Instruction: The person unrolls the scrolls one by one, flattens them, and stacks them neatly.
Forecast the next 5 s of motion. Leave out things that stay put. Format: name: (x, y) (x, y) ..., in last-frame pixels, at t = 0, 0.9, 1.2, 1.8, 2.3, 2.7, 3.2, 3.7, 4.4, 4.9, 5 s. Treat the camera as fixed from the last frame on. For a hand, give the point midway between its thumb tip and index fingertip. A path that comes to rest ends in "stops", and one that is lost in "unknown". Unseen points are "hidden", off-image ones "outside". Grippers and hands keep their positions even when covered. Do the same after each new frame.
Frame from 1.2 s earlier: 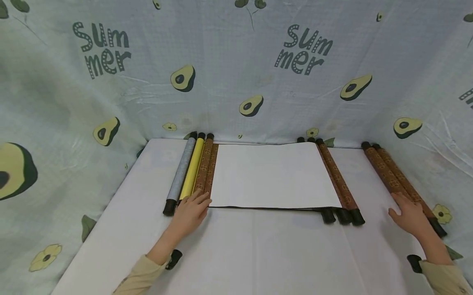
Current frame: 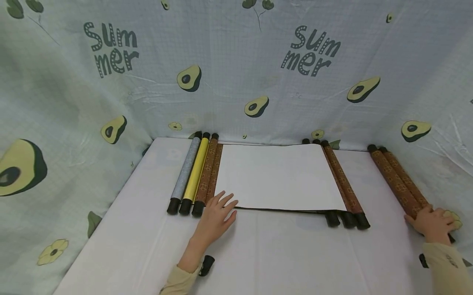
brown patterned scroll with black end caps: (404, 188) (401, 190) (400, 190) (390, 188) (377, 180) (355, 174) (325, 170) (295, 171) (264, 184) stops
left hand: (234, 207) (230, 209) (229, 208) (230, 209) (234, 209) (237, 204) (247, 186) (257, 177) (253, 176) stops
right hand: (417, 212) (409, 214) (411, 213) (404, 215) (392, 209) (370, 200) (341, 195) (312, 194) (283, 206) stops

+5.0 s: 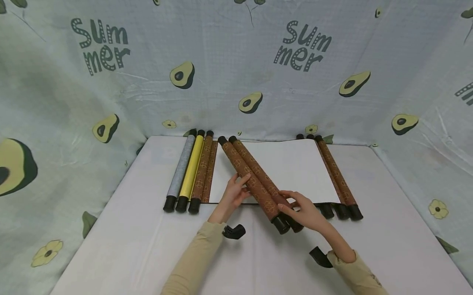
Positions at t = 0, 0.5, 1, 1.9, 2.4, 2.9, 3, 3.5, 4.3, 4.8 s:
brown patterned scroll with black end caps: (256, 179) (257, 183) (258, 183) (258, 181) (258, 182) (258, 183) (258, 184) (259, 187) (259, 190) (259, 191)
left hand: (245, 172) (246, 174) (245, 172) (252, 174) (250, 176) (246, 177) (244, 177) (243, 174) (245, 182) (241, 181)
right hand: (275, 200) (270, 182) (266, 175) (259, 177) (262, 178) (266, 178) (266, 179) (272, 176) (268, 186) (271, 185)

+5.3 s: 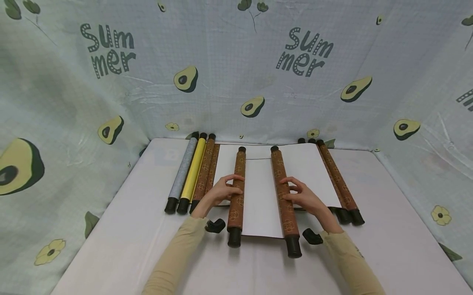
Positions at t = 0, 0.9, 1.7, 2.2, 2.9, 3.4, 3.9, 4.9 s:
left hand: (239, 185) (239, 189) (237, 189) (237, 191) (235, 191) (234, 192) (234, 195) (229, 191)
right hand: (278, 189) (278, 192) (286, 192) (285, 194) (291, 193) (293, 194) (294, 195) (302, 192)

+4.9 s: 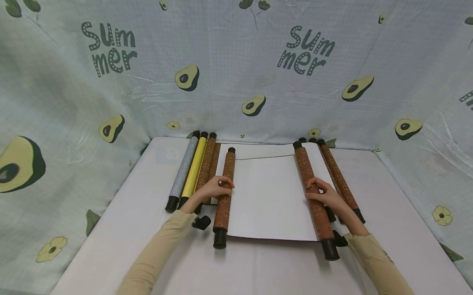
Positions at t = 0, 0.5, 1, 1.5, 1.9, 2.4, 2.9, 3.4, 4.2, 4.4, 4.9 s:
left hand: (230, 190) (229, 194) (229, 191) (227, 188) (228, 191) (227, 189) (225, 188) (224, 187) (220, 183) (218, 184) (216, 187)
right hand: (303, 191) (304, 193) (308, 191) (312, 191) (311, 193) (316, 190) (320, 190) (319, 190) (326, 187) (326, 187) (326, 192)

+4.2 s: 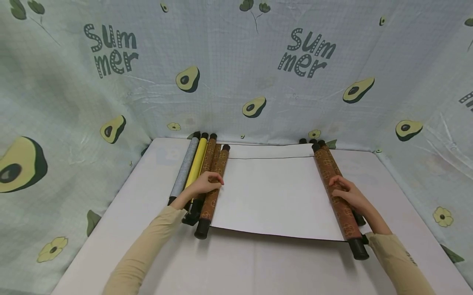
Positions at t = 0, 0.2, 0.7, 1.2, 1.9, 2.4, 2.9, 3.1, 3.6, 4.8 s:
left hand: (221, 184) (219, 185) (217, 188) (214, 185) (214, 187) (212, 185) (211, 186) stops
right hand: (327, 188) (326, 189) (326, 193) (330, 193) (333, 195) (334, 196) (335, 199) (338, 197) (344, 194) (342, 199)

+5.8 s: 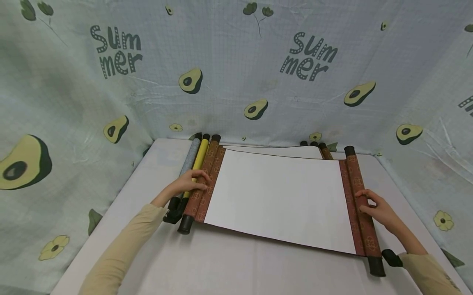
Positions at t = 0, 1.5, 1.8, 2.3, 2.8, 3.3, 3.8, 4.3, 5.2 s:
brown patterned scroll with black end caps: (280, 197) (278, 196) (279, 197) (282, 198) (289, 192) (290, 193) (287, 195) stops
left hand: (206, 184) (198, 186) (198, 185) (202, 183) (209, 181) (213, 183) (211, 183) (215, 192) (213, 204)
right hand: (353, 200) (358, 203) (359, 203) (361, 202) (367, 199) (367, 197) (361, 202) (359, 203) (368, 227)

